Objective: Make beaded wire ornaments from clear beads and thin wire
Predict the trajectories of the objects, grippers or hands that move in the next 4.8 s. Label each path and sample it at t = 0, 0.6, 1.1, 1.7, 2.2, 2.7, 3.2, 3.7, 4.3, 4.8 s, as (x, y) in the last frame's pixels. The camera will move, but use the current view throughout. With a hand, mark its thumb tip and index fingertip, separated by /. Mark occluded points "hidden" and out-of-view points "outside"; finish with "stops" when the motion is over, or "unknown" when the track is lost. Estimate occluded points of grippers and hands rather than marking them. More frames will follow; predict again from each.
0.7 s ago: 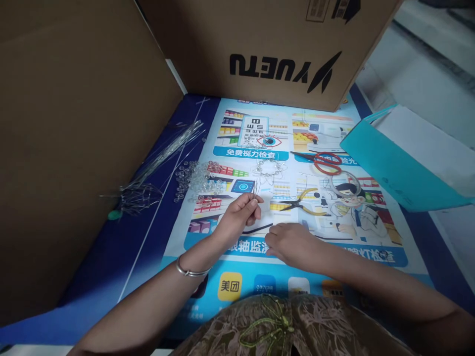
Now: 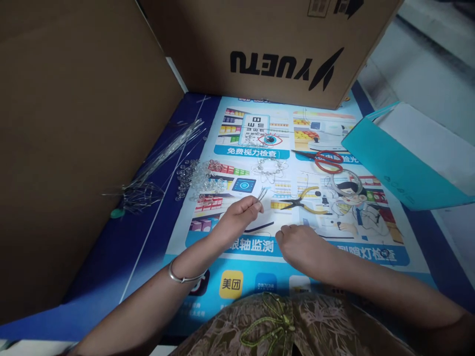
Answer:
bunch of short thin wires: (261, 196) (265, 203) (268, 223) (265, 210) (268, 221) (268, 212) (267, 210) (262, 201) stops
left hand: (261, 205)/(263, 214) (268, 211)/(266, 221) (270, 230)/(264, 238) (269, 216)/(257, 228) (274, 229)/(260, 237) (272, 222)/(265, 232) (271, 221)/(263, 229) (269, 211)/(267, 219) stops
right hand: (289, 243)/(285, 245) (295, 239)/(290, 243) (289, 233)/(288, 233) (294, 231)/(289, 234) (291, 229)/(291, 230) (283, 229)/(280, 233) (280, 226)/(280, 230) (279, 219)/(279, 220) (279, 213)/(277, 216) (279, 211)/(277, 215)

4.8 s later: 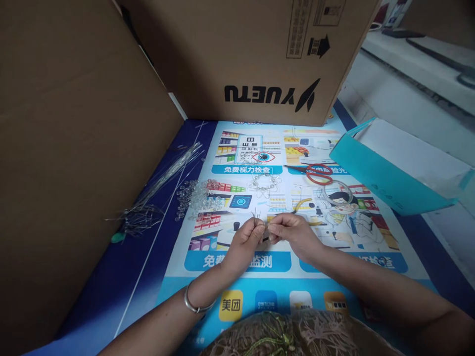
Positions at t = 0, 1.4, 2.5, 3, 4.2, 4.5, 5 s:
thin wire piece: (266, 225) (276, 210) (271, 216) (269, 222) (267, 228) stops
left hand: (263, 226)/(263, 234) (254, 219)/(253, 229) (243, 218)/(243, 217) (258, 231)/(264, 231) (256, 233)/(262, 231) (264, 229)/(265, 230) (266, 228)/(265, 230)
right hand: (272, 225)/(271, 229) (284, 208)/(286, 214) (278, 217)/(282, 223) (279, 218)/(277, 221) (274, 230)/(274, 233) (273, 225)/(273, 227) (271, 226)/(272, 228)

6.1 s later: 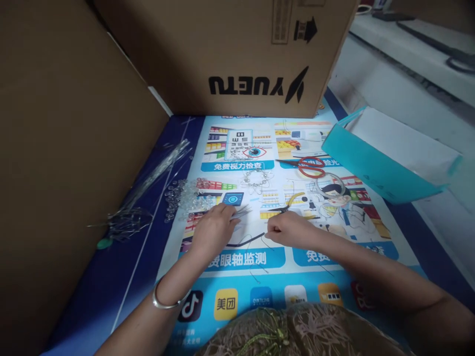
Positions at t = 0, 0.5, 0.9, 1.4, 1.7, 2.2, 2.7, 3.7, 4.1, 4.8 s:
thin wire piece: hidden hidden hidden hidden hidden hidden (250, 215) (258, 218) (258, 221) (259, 222)
left hand: (237, 219)/(235, 215) (234, 215)/(233, 217) (239, 221)/(241, 221) (236, 217)/(240, 215) (242, 222)/(245, 221) (226, 217)/(229, 220) (235, 222)/(238, 224) (250, 223)/(253, 224) (255, 222)/(257, 225) (256, 222)/(257, 225)
right hand: (269, 234)/(276, 237) (266, 230)/(274, 235) (266, 218)/(259, 214) (268, 215)/(264, 213) (269, 213)/(265, 212) (267, 214)/(265, 213) (264, 218)/(259, 215) (264, 220)/(262, 220) stops

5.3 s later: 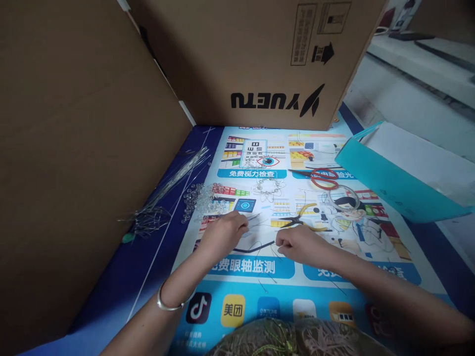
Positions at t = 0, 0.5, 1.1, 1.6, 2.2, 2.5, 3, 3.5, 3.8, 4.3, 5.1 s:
thin wire piece: hidden hidden hidden hidden (270, 229) (269, 229) (271, 230) (274, 246) (273, 247) stops
left hand: (246, 226)/(247, 228) (247, 226)/(246, 228) (246, 230)/(246, 233) (254, 237)/(259, 236) (259, 234)/(263, 235) (265, 229)/(267, 232) (269, 229)/(270, 232) (248, 223)/(249, 226) (249, 224)/(248, 226) (246, 223)/(248, 226) (256, 238)/(258, 239)
right hand: (282, 248)/(283, 249) (277, 238)/(283, 243) (277, 231)/(273, 229) (279, 233)/(275, 237) (278, 233)/(274, 234) (274, 231)/(274, 230) (275, 230)/(275, 230) (280, 247)/(283, 250) (275, 242)/(283, 247) (277, 237)/(279, 239) (281, 231)/(276, 233)

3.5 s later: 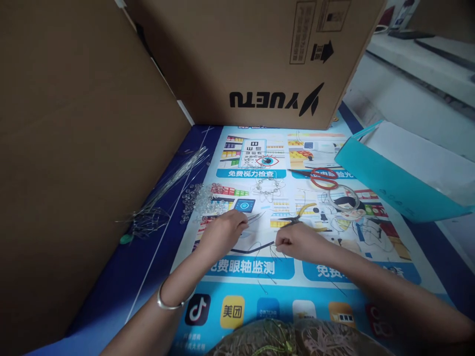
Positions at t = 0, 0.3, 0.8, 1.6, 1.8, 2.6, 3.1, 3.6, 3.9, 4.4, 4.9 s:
thin wire piece: hidden hidden hidden hidden hidden (269, 230) (272, 230) (272, 229) (273, 228) (275, 245) (278, 247)
left hand: (248, 224)/(248, 226) (248, 224)/(247, 226) (245, 224)/(247, 226) (255, 239)/(258, 239) (255, 239)/(259, 239) (262, 231)/(266, 230) (267, 229)/(268, 231) (268, 227)/(269, 230) (264, 228)/(266, 227) (247, 226)/(249, 214) (238, 225)/(238, 227)
right hand: (280, 247)/(282, 251) (274, 243)/(283, 247) (276, 237)/(279, 240) (281, 232)/(275, 233) (280, 234)/(276, 235) (277, 232)/(275, 235) (274, 232)/(276, 233) (275, 229)/(275, 231) (276, 230)/(277, 231) (279, 239)/(285, 242) (310, 208)/(309, 208)

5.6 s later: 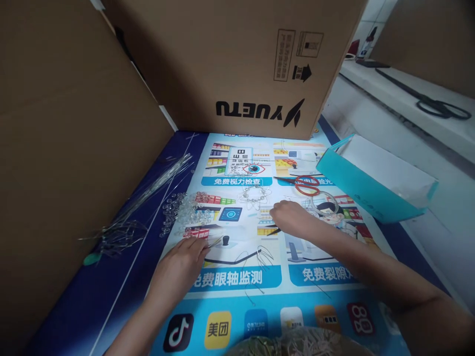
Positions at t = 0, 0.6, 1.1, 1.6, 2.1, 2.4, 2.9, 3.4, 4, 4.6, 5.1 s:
yellow-handled pliers: (275, 228) (275, 228) (280, 228) (281, 224) (282, 217) (288, 213) (283, 210) (284, 217) stops
left hand: (208, 249)/(208, 245) (208, 251)/(209, 245) (208, 251)/(209, 245) (243, 256)/(247, 254) (244, 249)/(244, 250) (253, 225)/(256, 226) (259, 214)/(262, 217) (253, 208)/(256, 209) (253, 207)/(257, 208) (252, 209)/(255, 206) (252, 215)/(258, 209)
right hand: (279, 218)/(279, 220) (302, 200)/(299, 199) (299, 222)/(291, 211) (296, 236)/(289, 221) (293, 227)/(290, 216) (296, 224)/(289, 217) (287, 226)/(283, 230) (288, 231)/(283, 237) (287, 226)/(284, 236) stops

